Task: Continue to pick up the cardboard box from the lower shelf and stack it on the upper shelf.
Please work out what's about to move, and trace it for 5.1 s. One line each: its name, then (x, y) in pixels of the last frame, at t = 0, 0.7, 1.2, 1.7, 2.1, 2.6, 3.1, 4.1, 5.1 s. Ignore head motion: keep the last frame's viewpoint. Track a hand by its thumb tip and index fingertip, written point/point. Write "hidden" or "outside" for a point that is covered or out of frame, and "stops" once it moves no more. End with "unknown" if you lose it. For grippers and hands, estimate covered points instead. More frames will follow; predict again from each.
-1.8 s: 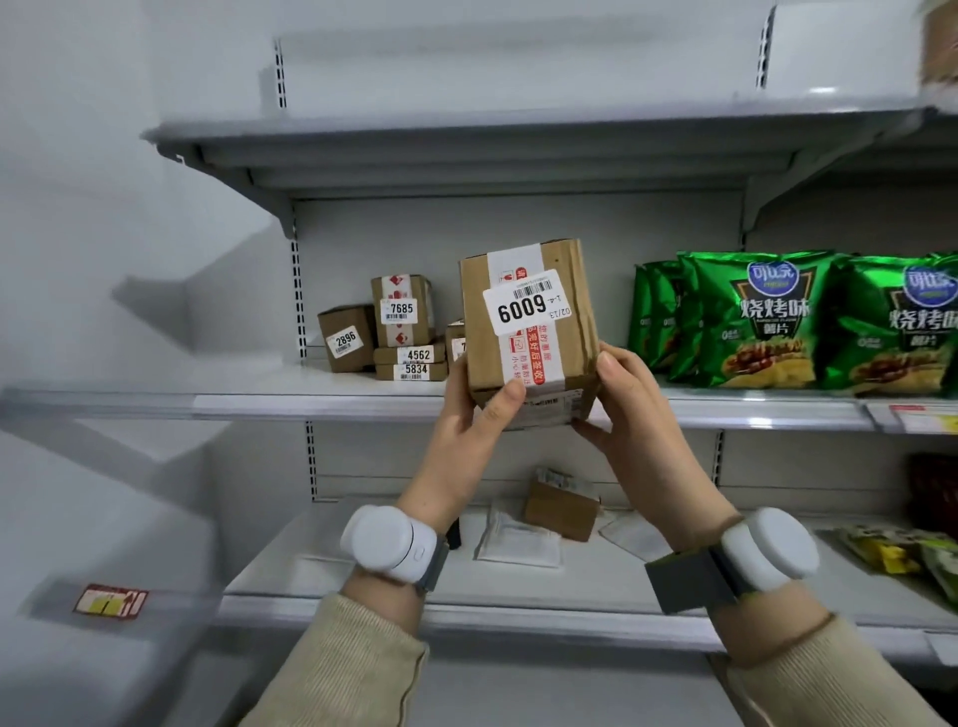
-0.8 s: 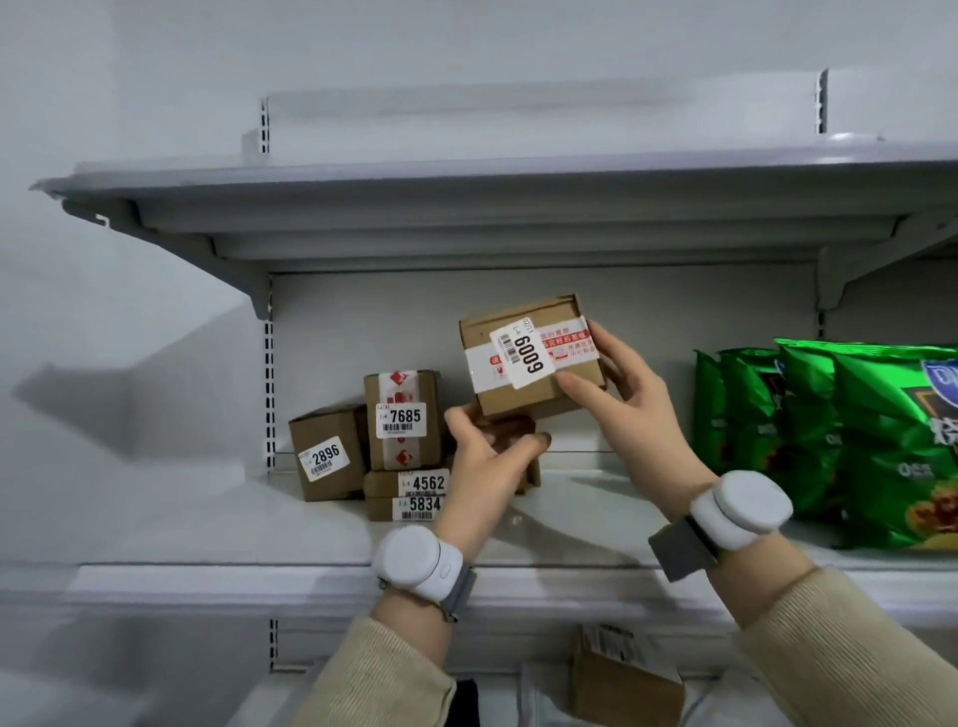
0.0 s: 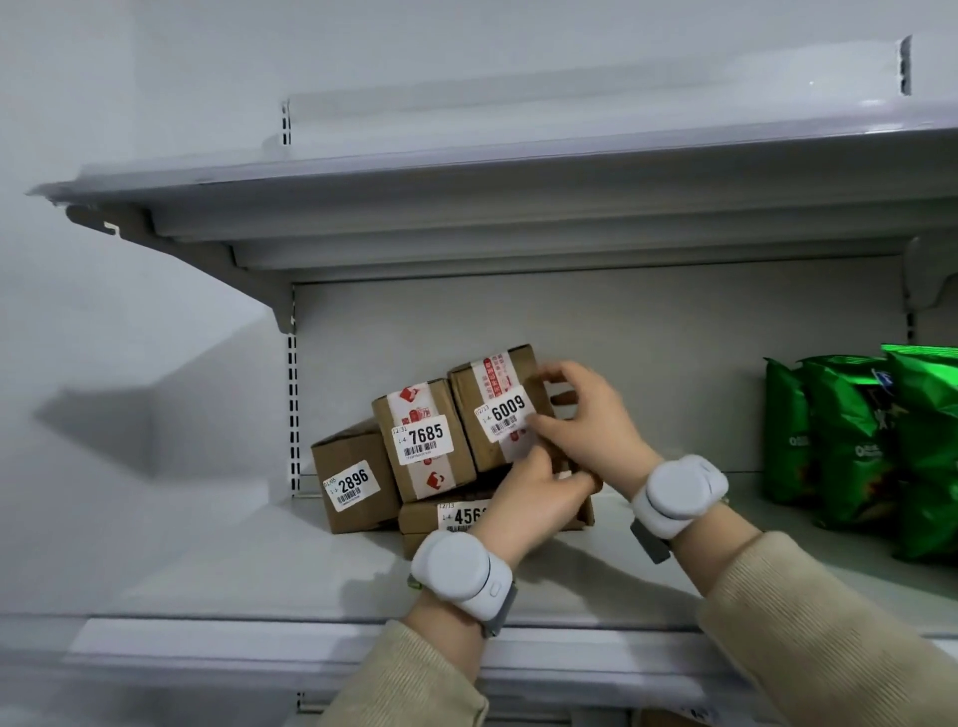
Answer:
cardboard box labeled 6009: (503, 408) (482, 414) (509, 406) (516, 419) (516, 419) (516, 419) (587, 478) (558, 481) (558, 481)
small cardboard box labeled 7111: (579, 507) (579, 507) (579, 507) (561, 496) (612, 498) (652, 497) (661, 497) (664, 494) (644, 488)
left hand: (594, 475)/(576, 447) (417, 415)/(379, 388) (452, 423)/(418, 384) (463, 432)/(409, 380) (470, 440)/(419, 382) (512, 437)/(506, 394) (563, 472)/(550, 396) (628, 550)/(606, 473) outside
right hand: (531, 420)/(530, 384) (516, 427)/(536, 394) (519, 430)/(543, 405) (518, 471)/(546, 442) (574, 474)/(580, 435) (612, 465)/(608, 462) (635, 463)/(620, 418) (682, 484)/(662, 429) outside

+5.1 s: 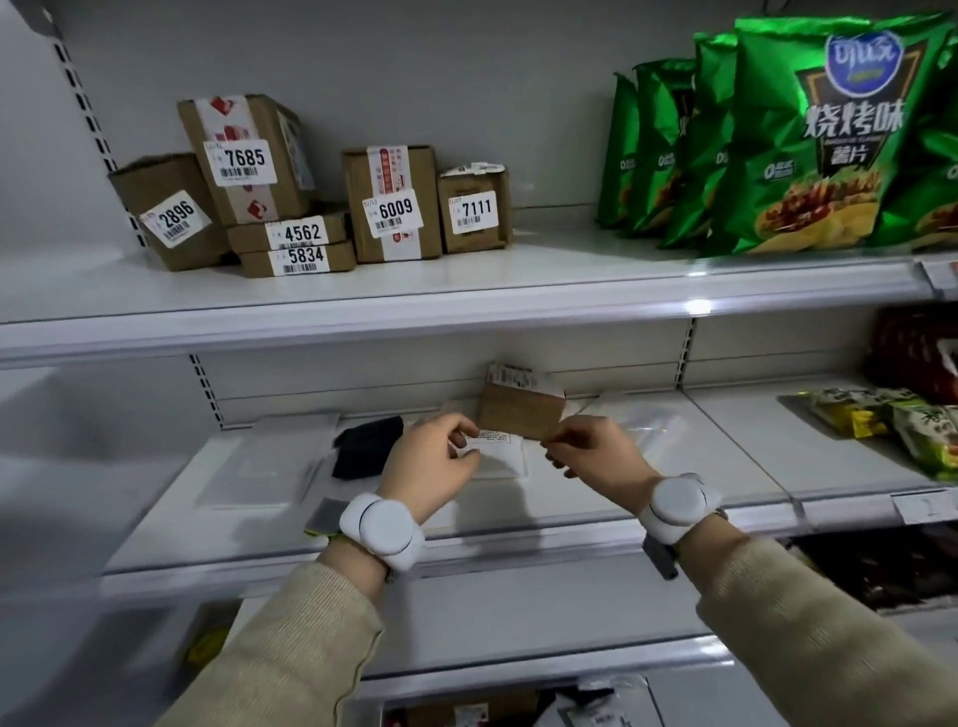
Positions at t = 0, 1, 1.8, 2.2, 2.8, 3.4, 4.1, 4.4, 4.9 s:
small cardboard box labeled 7603: (521, 402) (519, 399) (469, 407) (464, 405) (458, 430) (466, 472) (552, 419) (576, 383) (606, 259)
left hand: (474, 451)/(478, 437) (509, 433)/(482, 380) (483, 436)/(458, 401) (464, 432)/(434, 414) (461, 476)/(425, 442) (482, 512)/(450, 452) (563, 496)/(503, 389) (586, 487)/(506, 338) (599, 357)/(533, 271)
right hand: (556, 448)/(544, 451) (544, 416)/(558, 397) (489, 409)/(493, 387) (498, 399)/(500, 420) (494, 418)/(490, 435) (482, 455)/(496, 415) (572, 409)/(600, 326) (600, 388)/(650, 251) (632, 303)/(708, 144)

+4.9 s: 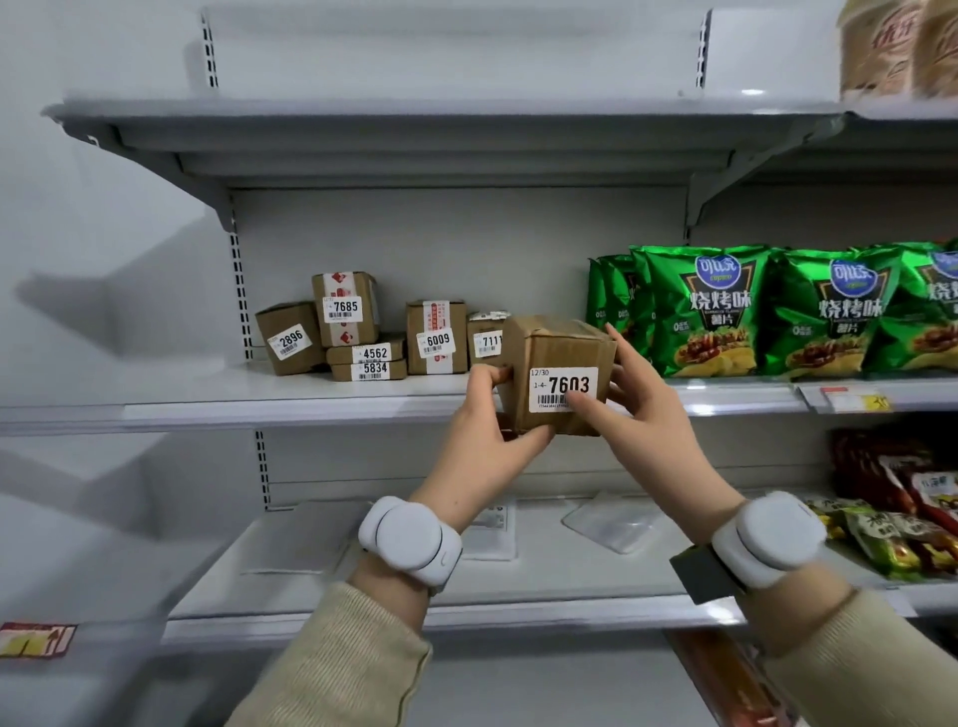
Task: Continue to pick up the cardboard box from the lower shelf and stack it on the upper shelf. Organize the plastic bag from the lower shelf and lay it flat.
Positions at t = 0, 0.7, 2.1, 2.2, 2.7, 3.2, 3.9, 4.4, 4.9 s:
small cardboard box labeled 7603: (558, 376) (461, 262) (438, 284) stops
left hand: (554, 425)/(521, 380) (450, 295)/(435, 260) (428, 369)/(435, 348) (419, 395)/(425, 373) (338, 505)/(349, 485) (294, 534)/(300, 517) (282, 558)/(279, 541) (292, 512)/(290, 494) (287, 548)/(285, 541)
right hand: (570, 398)/(605, 325) (468, 273)/(486, 227) (445, 368)/(423, 351) (432, 395)/(411, 377) (358, 498)/(348, 485) (310, 534)/(317, 521) (341, 556)/(334, 547) (300, 533)/(306, 524) (340, 559)/(343, 549)

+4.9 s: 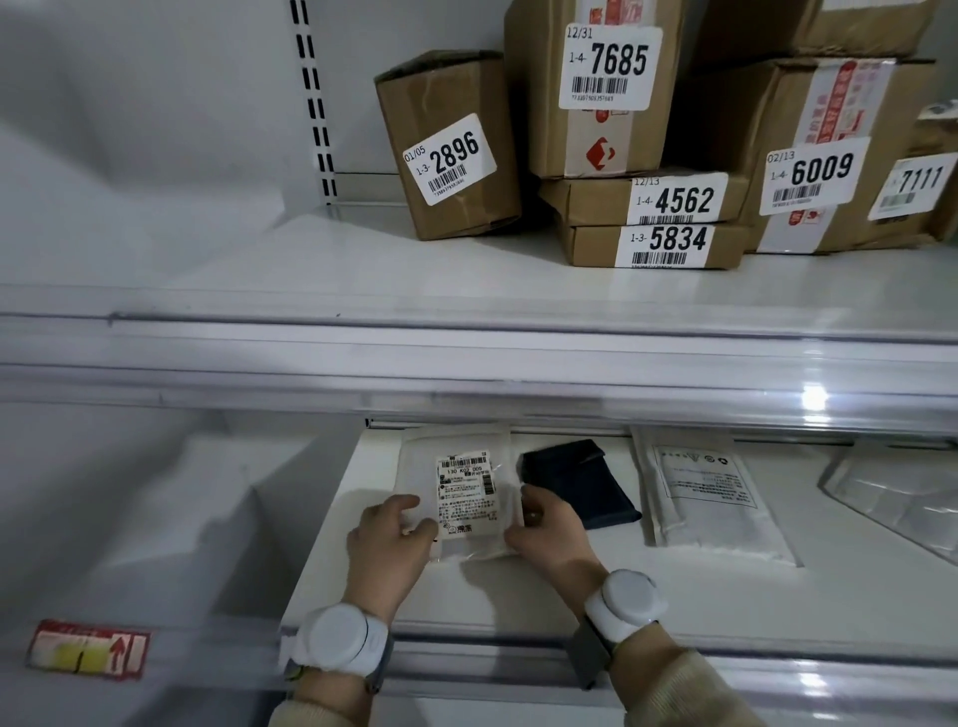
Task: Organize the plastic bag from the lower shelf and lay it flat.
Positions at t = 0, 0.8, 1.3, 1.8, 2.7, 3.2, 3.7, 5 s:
black plastic mailer: (581, 481) (562, 478) (577, 484) (574, 497) (577, 507) (573, 508) (565, 522) (565, 522)
white plastic mailer labeled 4906: (708, 492) (708, 492) (708, 492) (708, 492) (708, 492) (708, 492) (708, 492) (664, 514)
left hand: (439, 523)/(427, 502) (403, 512)/(419, 469) (593, 523)/(577, 488) (541, 488)/(552, 481) (551, 507)/(550, 480) (547, 531)/(558, 488) (568, 496)/(561, 469) (657, 556)/(639, 520)
right hand: (516, 538)/(511, 514) (553, 489)/(550, 462) (605, 489)/(623, 469) (608, 492)/(603, 477) (604, 532)/(593, 494) (609, 549)/(612, 500) (634, 516)/(634, 480) (727, 534)/(718, 519)

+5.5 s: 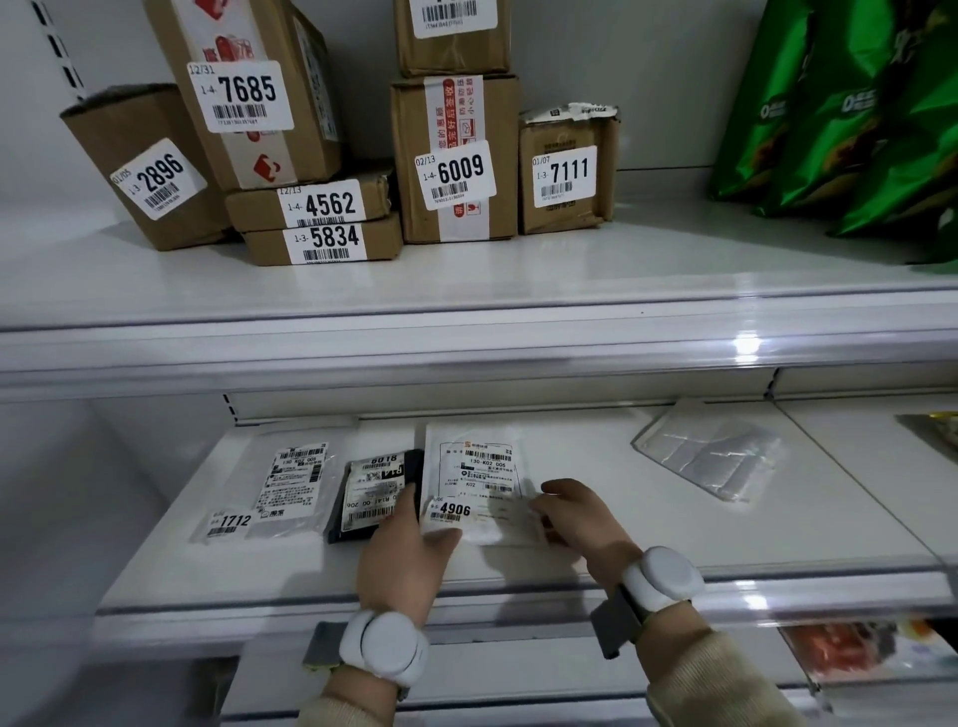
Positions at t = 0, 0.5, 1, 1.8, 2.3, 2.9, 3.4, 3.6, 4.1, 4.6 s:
clear and white plastic mailer labeled 9845: (713, 450) (713, 450) (713, 450) (647, 469) (612, 489) (604, 494) (627, 503) (624, 493) (595, 486) (592, 484)
left hand: (458, 525)/(419, 483) (506, 516)/(482, 474) (651, 489)/(623, 463) (684, 486)/(646, 478) (598, 510)/(609, 487) (598, 529)/(595, 502) (645, 511)/(645, 499) (645, 539)/(625, 517) (643, 547)/(616, 524) (619, 535)/(594, 503)
right hand: (530, 500)/(538, 488) (548, 505)/(551, 493) (706, 456)/(709, 434) (713, 492)/(700, 466) (670, 534)/(648, 476) (676, 530)/(673, 478) (680, 526)/(667, 475) (702, 504)/(688, 461) (656, 545)/(624, 523) (654, 541)/(621, 510)

